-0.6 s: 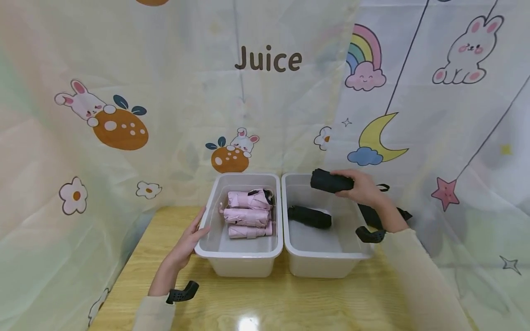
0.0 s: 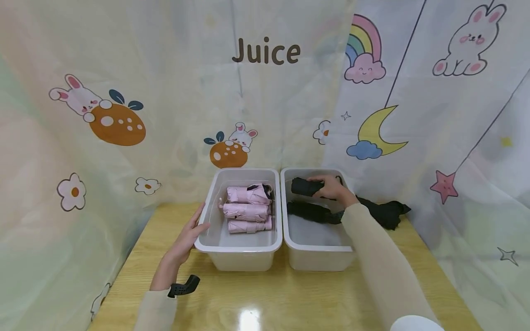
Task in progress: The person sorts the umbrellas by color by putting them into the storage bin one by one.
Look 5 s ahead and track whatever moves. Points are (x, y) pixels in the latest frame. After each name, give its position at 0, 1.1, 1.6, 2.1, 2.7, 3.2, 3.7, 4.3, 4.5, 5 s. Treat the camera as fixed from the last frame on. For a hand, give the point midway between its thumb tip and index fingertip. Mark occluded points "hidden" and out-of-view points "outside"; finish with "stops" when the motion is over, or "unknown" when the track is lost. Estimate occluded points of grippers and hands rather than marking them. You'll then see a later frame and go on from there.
black folded umbrella: (310, 188) (305, 201) stops
black folded umbrella: (382, 213) (382, 213) (382, 213) (382, 213) (377, 210) (376, 218) (384, 200) (361, 174) (340, 171) (316, 179)
right hand: (313, 190) (305, 202) (321, 173) (367, 174) (367, 209) (374, 217) (389, 200) (366, 173) (346, 171) (320, 180)

